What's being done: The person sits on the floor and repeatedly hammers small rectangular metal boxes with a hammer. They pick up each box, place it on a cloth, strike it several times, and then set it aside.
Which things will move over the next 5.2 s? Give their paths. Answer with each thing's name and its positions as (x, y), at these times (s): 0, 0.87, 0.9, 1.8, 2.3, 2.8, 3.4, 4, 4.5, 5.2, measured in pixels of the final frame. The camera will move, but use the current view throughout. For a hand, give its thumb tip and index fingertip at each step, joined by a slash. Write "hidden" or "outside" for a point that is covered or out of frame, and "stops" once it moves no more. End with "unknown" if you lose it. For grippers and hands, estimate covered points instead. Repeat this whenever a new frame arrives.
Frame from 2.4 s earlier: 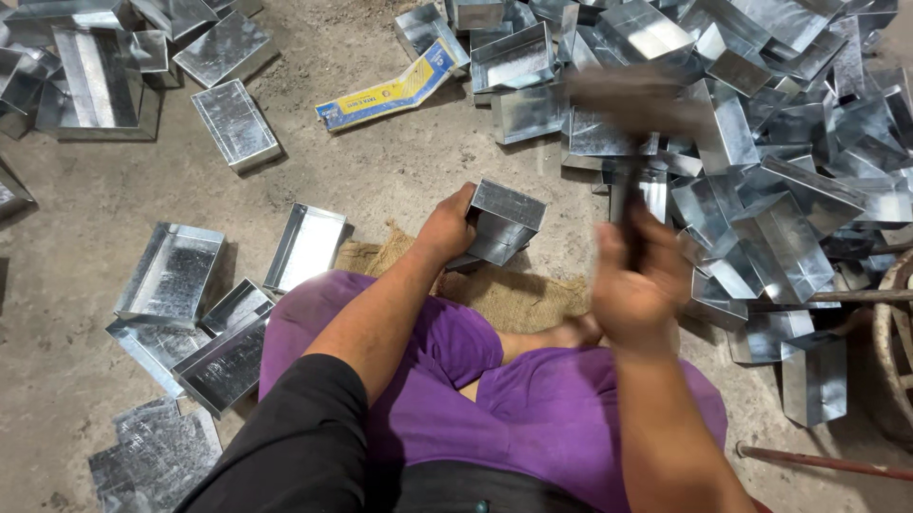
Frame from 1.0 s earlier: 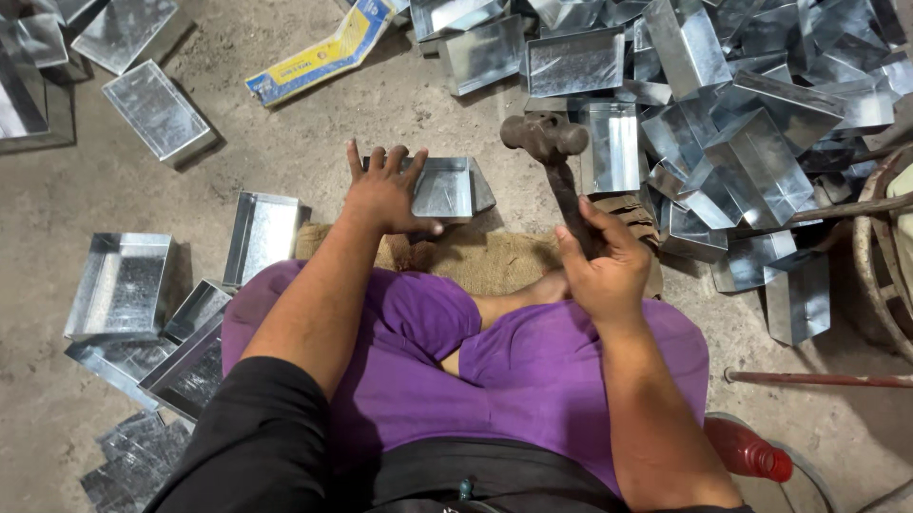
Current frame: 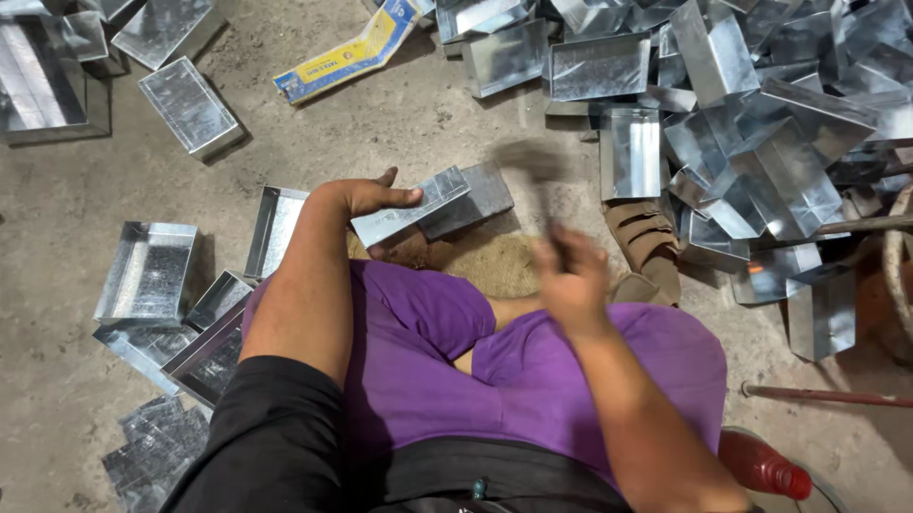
ball-peen hammer: (542, 207) (518, 212) (519, 210) (552, 195) (603, 170) (494, 150) (679, 137) (519, 197) (554, 190) (703, 160)
rectangular sheet-metal box: (409, 208) (426, 185) (426, 187) (437, 199) (458, 184) (481, 183) (423, 174) (423, 179) (431, 177) (414, 206)
left hand: (417, 200)/(389, 172) (425, 233)/(422, 146) (430, 227)/(421, 144) (444, 187)/(428, 145) (429, 179)/(442, 143) (446, 185)/(460, 152) (438, 165)/(445, 164) (438, 168)/(447, 167) (449, 199)/(426, 137) (425, 206)/(398, 162)
right hand: (542, 246)/(555, 222) (528, 243)/(531, 216) (531, 242)/(535, 216) (551, 237)/(563, 210) (597, 226)/(624, 189) (523, 191)/(529, 159) (619, 213)/(646, 195) (526, 238)/(536, 209) (552, 236)/(568, 210) (647, 238)/(673, 220)

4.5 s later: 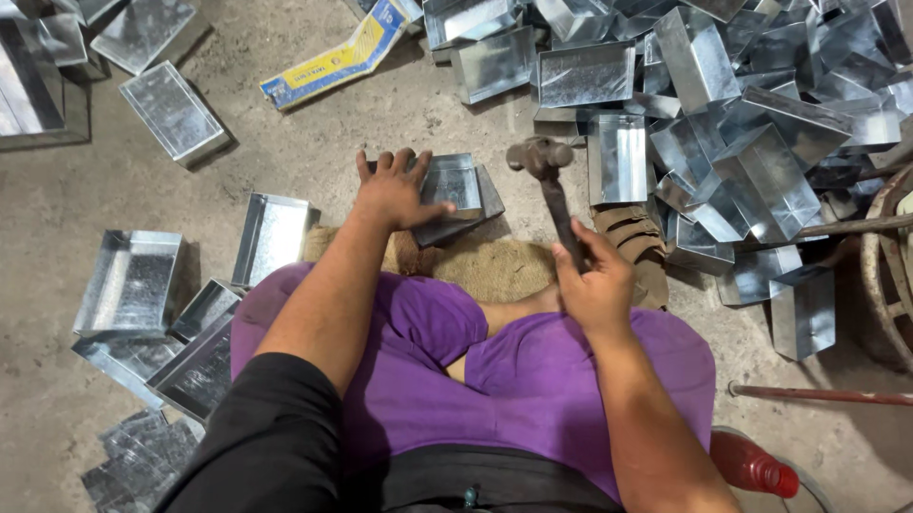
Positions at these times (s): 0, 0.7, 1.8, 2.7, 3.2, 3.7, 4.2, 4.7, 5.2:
ball-peen hammer: (556, 200) (705, 170) (533, 203) (529, 209) (542, 204) (512, 255) (507, 246) (509, 248) (537, 233)
rectangular sheet-metal box: (432, 188) (416, 216) (430, 189) (452, 163) (450, 159) (435, 194) (682, 211) hidden hidden
left hand: (451, 209)/(427, 148) (428, 217)/(399, 173) (431, 236)/(418, 149) (455, 218)/(421, 133) (445, 216)/(418, 136) (421, 240)/(413, 159) (608, 222)/(681, 153) (366, 285)/(354, 236) (241, 309)/(208, 303)
right hand: (556, 245)/(571, 219) (652, 246)/(677, 228) (539, 244)/(551, 221) (546, 255)/(556, 230) (547, 249)/(557, 225) (504, 269)/(515, 250) (500, 261)/(510, 243) (495, 263)/(508, 244) (527, 246)/(531, 254)

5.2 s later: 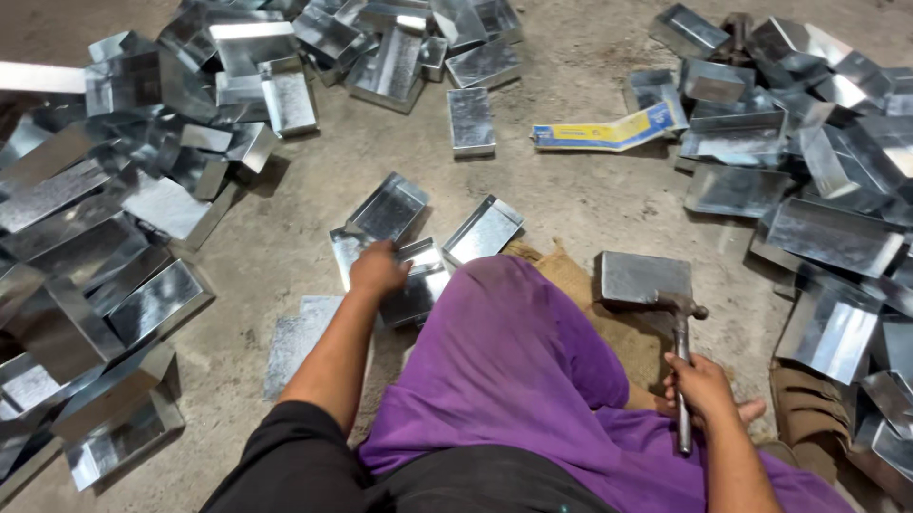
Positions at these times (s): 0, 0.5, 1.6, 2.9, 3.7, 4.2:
ball-peen hammer: (682, 349) (672, 359) (735, 326) (697, 310) (699, 309) (729, 320)
rectangular sheet-metal box: (411, 284) (415, 275) (703, 252) (640, 241) (644, 242) (649, 259)
left hand: (414, 268)/(393, 251) (409, 250)/(413, 246) (613, 243)/(637, 229) (627, 255)/(632, 251) (622, 253)/(628, 252) (625, 276)/(626, 238)
right hand: (665, 355)/(665, 364) (661, 359)/(658, 360) (712, 348)/(733, 333) (690, 333)/(718, 316) (681, 335)/(693, 316) (706, 346)/(730, 327)

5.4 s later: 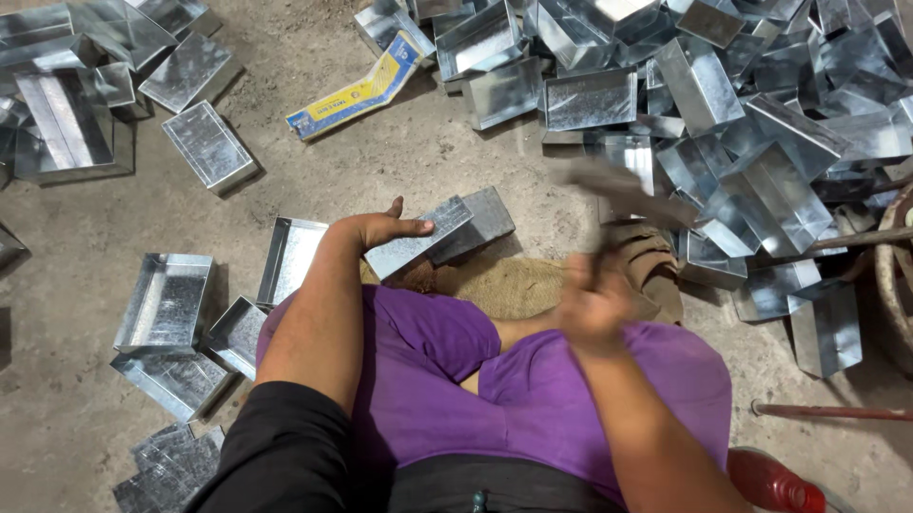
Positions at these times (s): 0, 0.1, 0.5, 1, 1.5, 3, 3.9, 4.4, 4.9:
ball-peen hammer: (613, 235) (509, 235) (565, 218) (571, 243) (574, 223) (568, 188) (562, 212) (523, 238) (803, 284)
rectangular sheet-metal box: (418, 238) (414, 236) (437, 210) (435, 224) (421, 209) (476, 211) (439, 216) (442, 206) (415, 239)
left hand: (428, 229)/(393, 199) (426, 232)/(392, 198) (439, 252)/(425, 175) (428, 240)/(422, 173) (441, 204)/(448, 198) (444, 210)/(455, 182) (444, 210)/(432, 184) (430, 246)/(429, 170) (419, 227)/(389, 204)
right hand: (562, 262)/(571, 239) (522, 264)/(528, 233) (563, 261)/(573, 229) (562, 265)/(565, 244) (568, 259)/(580, 231) (557, 228)/(575, 196) (556, 248)/(565, 233) (530, 265)/(532, 251) (684, 282)/(675, 281)

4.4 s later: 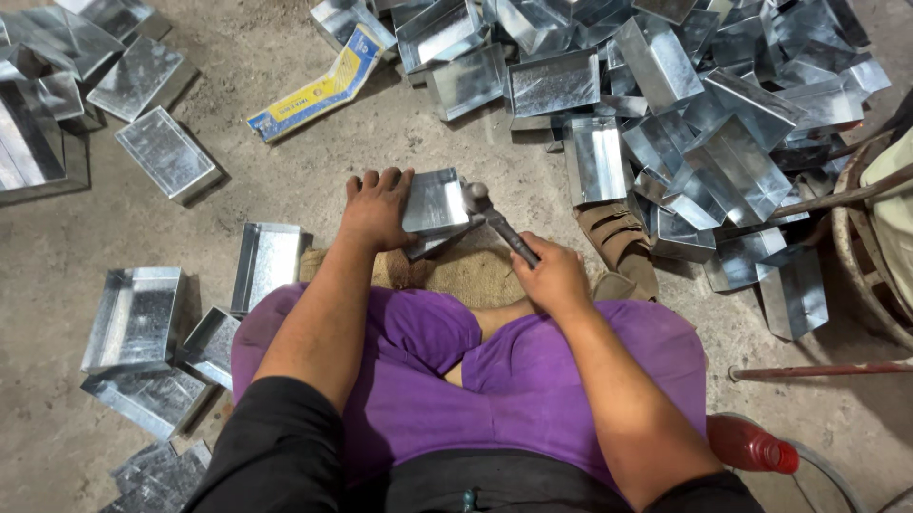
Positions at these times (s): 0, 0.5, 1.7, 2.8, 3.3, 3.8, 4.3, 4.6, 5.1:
ball-peen hammer: (504, 229) (769, 249) (532, 212) (513, 214) (535, 214) (534, 218) (540, 227) (531, 218) (525, 223)
rectangular sheet-metal box: (422, 204) (398, 240) (409, 205) (432, 173) (407, 220) (412, 221) (434, 219) (434, 219) (445, 208)
left hand: (413, 245)/(406, 170) (401, 227)/(370, 207) (427, 241)/(396, 159) (444, 229)/(396, 151) (433, 258)/(408, 181) (399, 239)/(389, 176) (446, 268)/(406, 184) (432, 268)/(411, 188) (437, 255)/(409, 180)
right hand: (513, 255)/(513, 241) (659, 256)/(650, 257) (535, 250)/(543, 229) (518, 252)/(524, 221) (534, 251)/(542, 227) stops

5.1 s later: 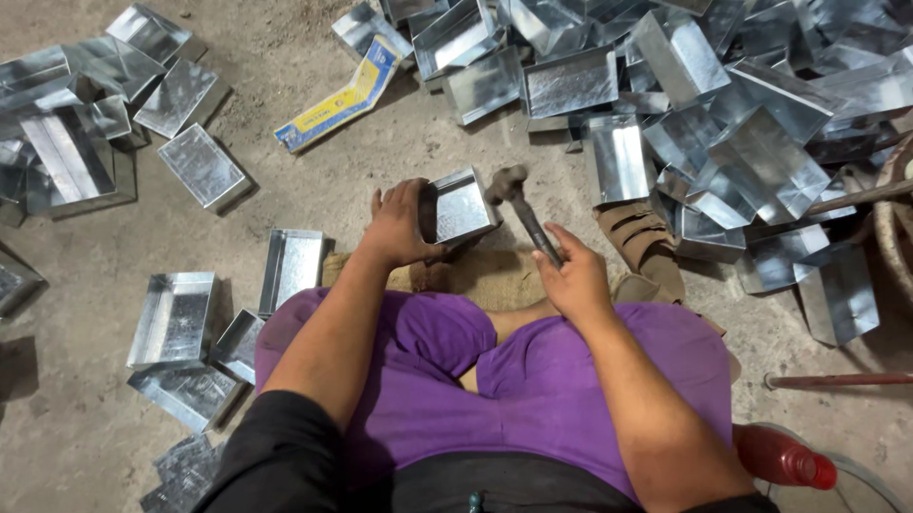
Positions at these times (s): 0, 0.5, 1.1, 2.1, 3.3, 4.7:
ball-peen hammer: (528, 219) (539, 138) (530, 263) (688, 448) outside (599, 387)
rectangular sheet-metal box: (451, 207) (450, 197) (453, 232) hidden hidden hidden
rectangular sheet-metal box: (238, 345) (238, 345) (238, 345) (238, 345) (238, 345) (229, 386)
left hand: (443, 253)/(416, 179) (446, 250)/(425, 174) (426, 278)/(435, 200) (137, 376)/(106, 334) outside/(31, 487) (208, 406)/(171, 392)
right hand: (536, 253)/(547, 222) (543, 189)/(553, 153) (517, 263)/(530, 248) (658, 425)/(665, 425) outside (585, 403)/(583, 426)

